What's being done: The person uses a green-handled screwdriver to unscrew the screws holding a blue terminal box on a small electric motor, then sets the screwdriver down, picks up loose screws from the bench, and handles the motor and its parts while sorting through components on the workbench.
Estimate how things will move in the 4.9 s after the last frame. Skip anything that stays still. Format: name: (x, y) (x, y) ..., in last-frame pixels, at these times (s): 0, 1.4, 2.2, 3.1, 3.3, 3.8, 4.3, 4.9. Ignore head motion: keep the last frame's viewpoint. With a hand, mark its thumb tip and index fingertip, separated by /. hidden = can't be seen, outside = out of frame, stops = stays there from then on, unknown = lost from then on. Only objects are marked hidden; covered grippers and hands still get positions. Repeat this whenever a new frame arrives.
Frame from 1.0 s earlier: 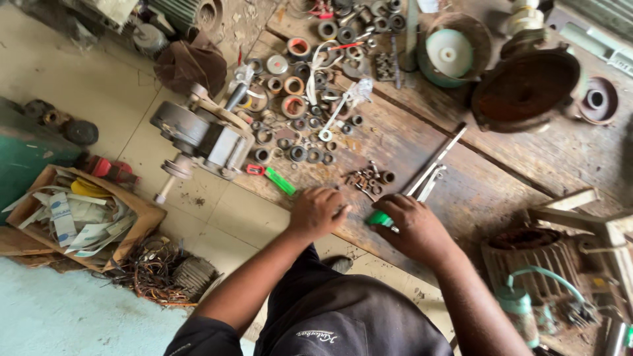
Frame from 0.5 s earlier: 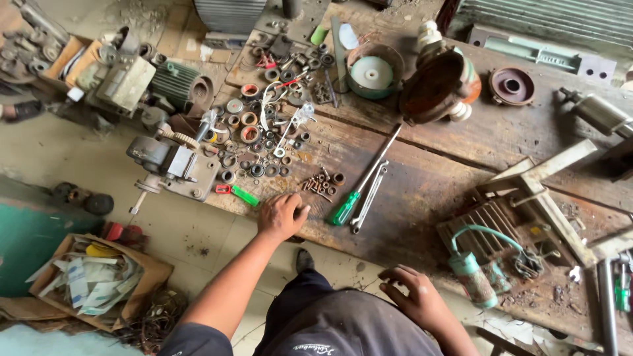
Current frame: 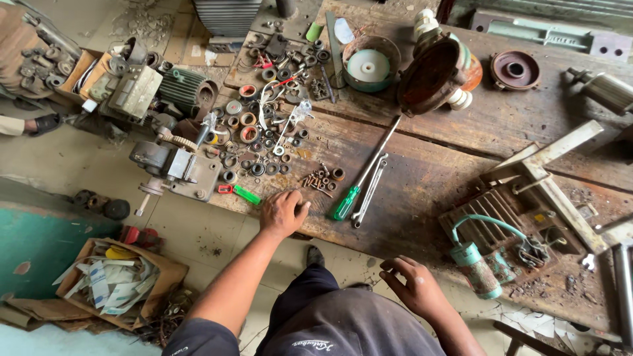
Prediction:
thin copper wire: hidden hidden hidden (384, 16) (399, 19) (434, 143) (494, 351) (560, 341)
left hand: (314, 197)/(301, 199) (315, 226)/(310, 221) (317, 225)/(314, 218) unknown
right hand: (383, 275)/(384, 269) (383, 104)/(385, 97) (384, 47)/(389, 44) outside/(376, 7) outside (359, 135)/(362, 127) outside outside/(574, 346)

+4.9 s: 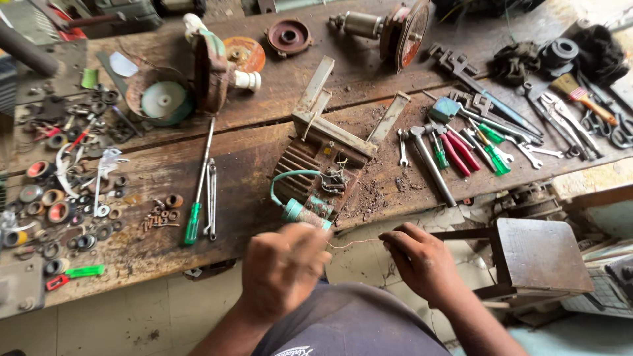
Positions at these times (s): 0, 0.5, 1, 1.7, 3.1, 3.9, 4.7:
thin copper wire: (354, 242) (368, 215) (327, 183) (335, 176) (334, 177) (337, 178) (340, 178)
left hand: (323, 256)/(320, 231) (339, 229)/(341, 231) (313, 212)/(313, 207) (320, 190)/(315, 187) (325, 189)/(320, 187) (330, 193)/(323, 191) (334, 198)/(328, 197)
right hand: (390, 247)/(382, 236) (394, 207)/(388, 197) (347, 168)/(341, 161) (351, 162)/(349, 155) (350, 169)/(344, 164) (350, 170)/(346, 163) (356, 171)/(353, 160)

